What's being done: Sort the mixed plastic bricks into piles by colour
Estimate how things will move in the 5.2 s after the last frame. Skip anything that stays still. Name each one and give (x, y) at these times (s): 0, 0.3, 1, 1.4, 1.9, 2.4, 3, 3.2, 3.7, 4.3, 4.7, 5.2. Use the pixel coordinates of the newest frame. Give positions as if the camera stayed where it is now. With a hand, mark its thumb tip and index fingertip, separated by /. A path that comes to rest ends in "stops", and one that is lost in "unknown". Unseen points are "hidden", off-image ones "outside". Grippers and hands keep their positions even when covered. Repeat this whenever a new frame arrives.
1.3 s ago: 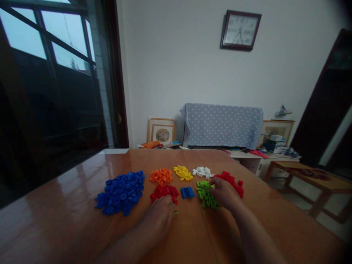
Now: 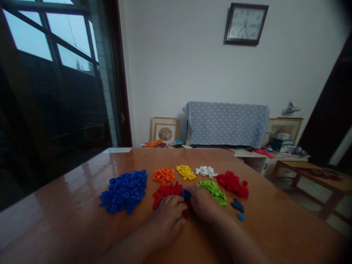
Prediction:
heap of red bricks: (167, 193) (173, 200) (164, 199) (165, 212) (164, 218) (156, 238) (154, 240) (151, 241) (149, 246) stops
bunch of long blue bricks: (186, 194) (183, 201) (183, 212) (182, 219) (184, 227) (193, 256) (182, 242) (180, 243) (183, 239) stops
lime green brick: (169, 223) (169, 223) (169, 223) (169, 223) (169, 223) (169, 223) (165, 253) (165, 258) (171, 259) stops
narrow blue brick: hidden hidden hidden hidden hidden hidden hidden hidden (188, 215) (184, 210) (182, 193) (178, 196)
left hand: (183, 223)/(190, 212) (179, 215)/(176, 199) (162, 200)/(165, 194) (159, 197)/(162, 196) (164, 194)/(167, 187) (170, 197)/(174, 202) (170, 196)/(167, 206) (168, 196)/(166, 204) (164, 192)/(162, 201) (162, 194)/(161, 199) (171, 211)/(175, 198) (173, 219)/(172, 215)
right hand: (193, 199)/(185, 196) (188, 189)/(183, 187) (170, 201)/(165, 197) (183, 191)/(181, 184) (171, 194)/(168, 189) (172, 226)/(168, 214) (175, 255)/(169, 219) (176, 258)/(167, 218) (188, 197)/(185, 196) (192, 212)/(192, 211) (188, 196)/(189, 198) (187, 189)/(187, 192)

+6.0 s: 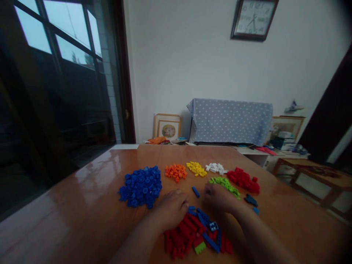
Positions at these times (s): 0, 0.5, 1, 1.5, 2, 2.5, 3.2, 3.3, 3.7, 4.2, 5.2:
narrow blue brick: hidden hidden hidden hidden hidden (199, 183) (195, 187) (195, 188) (197, 191) stops
narrow blue brick: hidden hidden hidden hidden hidden hidden hidden hidden (201, 213) (201, 207) (201, 186)
left hand: (188, 204)/(187, 208) (183, 205)/(184, 207) (183, 209)/(183, 209) (182, 207)/(182, 209) (186, 202)/(184, 203) (187, 199)/(186, 192) (186, 200)/(185, 195) (186, 201)/(185, 195) (186, 202)/(186, 199) (191, 211)/(193, 211) (188, 210)/(190, 212)
right hand: (209, 197)/(209, 199) (198, 191)/(202, 195) (209, 179)/(207, 183) (211, 184)/(211, 186) (193, 205)/(190, 205) (201, 187)/(201, 188) (195, 191)/(197, 192) (195, 191)/(196, 192) (203, 199)/(205, 201) (207, 208)/(206, 207) (206, 190)/(206, 192)

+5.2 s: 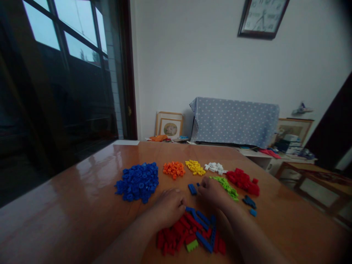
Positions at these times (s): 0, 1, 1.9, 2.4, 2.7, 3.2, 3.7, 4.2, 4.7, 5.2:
heap of red bricks: (175, 235) (175, 235) (175, 235) (175, 235) (175, 235) (175, 235) (175, 235) (167, 230) (170, 232) (172, 233)
narrow blue brick: (189, 210) (182, 188) (186, 187) (189, 190) (190, 188) (190, 186) (189, 189) stops
left hand: (182, 207)/(184, 209) (180, 191)/(179, 193) (183, 198)/(187, 194) (186, 203)/(189, 188) (192, 211)/(191, 189) (196, 208)/(192, 192) (185, 187)/(186, 188) (168, 205)/(169, 201) (168, 215)/(171, 208) (175, 208)/(178, 205)
right hand: (202, 189)/(203, 190) (201, 190)/(200, 190) (202, 194)/(199, 193) (202, 194)/(199, 193) (202, 195)/(199, 194) (200, 194)/(200, 192) (198, 191)/(199, 192) (179, 248)/(173, 215) (190, 223)/(185, 219) (195, 205)/(191, 208)

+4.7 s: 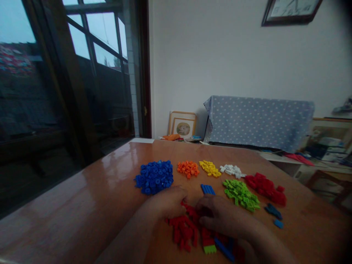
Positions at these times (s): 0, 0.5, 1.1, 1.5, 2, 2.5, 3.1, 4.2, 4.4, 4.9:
narrow red brick: hidden hidden hidden hidden (192, 210) (192, 210) hidden (183, 187) (182, 185) (188, 189)
narrow red brick: hidden hidden hidden hidden hidden hidden hidden (202, 208) (200, 200) (197, 190)
left hand: (183, 211)/(187, 206) (191, 206)/(193, 203) (179, 194)/(179, 195) (178, 192)/(180, 191) (177, 184)/(178, 186) (181, 191)/(183, 190) (194, 209)/(194, 208) (179, 190)/(180, 190) (180, 186)/(180, 188) (179, 186)/(182, 185)
right hand: (206, 223)/(201, 218) (211, 206)/(207, 208) (208, 201)/(206, 202) (211, 200)/(209, 203) (206, 206)/(208, 208) (203, 201)/(205, 205) (209, 210)/(210, 210) (212, 211)/(213, 212) (208, 205)/(210, 207) (203, 191)/(201, 194)

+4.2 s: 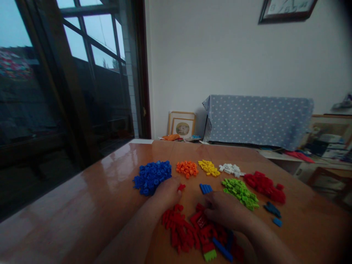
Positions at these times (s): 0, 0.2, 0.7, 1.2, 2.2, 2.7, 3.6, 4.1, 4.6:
narrow red brick: (200, 208) (198, 200) (195, 189) (191, 189) (188, 188) stops
left hand: (177, 191)/(178, 190) (179, 187)/(179, 188) (177, 186)/(180, 185) (180, 192)/(184, 189) (183, 191)/(188, 187) (182, 190)/(188, 185) (181, 189)/(184, 189) stops
right hand: (210, 211)/(212, 212) (206, 204)/(209, 206) (201, 191)/(200, 194) (200, 195)/(193, 181) (196, 198)/(188, 181) (204, 199)/(203, 199) (203, 198)/(203, 201) (199, 196)/(197, 197) (200, 199)/(201, 201)

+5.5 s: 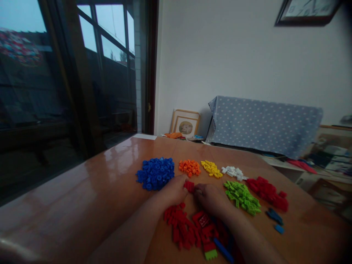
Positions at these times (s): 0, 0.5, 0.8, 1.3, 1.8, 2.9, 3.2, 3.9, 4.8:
narrow red brick: hidden hidden hidden hidden hidden (219, 208) (202, 190) (182, 180) (184, 184)
right hand: (198, 192)/(196, 195) (199, 192)/(197, 195) (200, 191)/(195, 192) (200, 192)/(194, 193) (220, 185)/(215, 184) (217, 203)/(220, 207) (204, 186)/(206, 192) (209, 180)/(207, 187) (214, 179)/(211, 185)

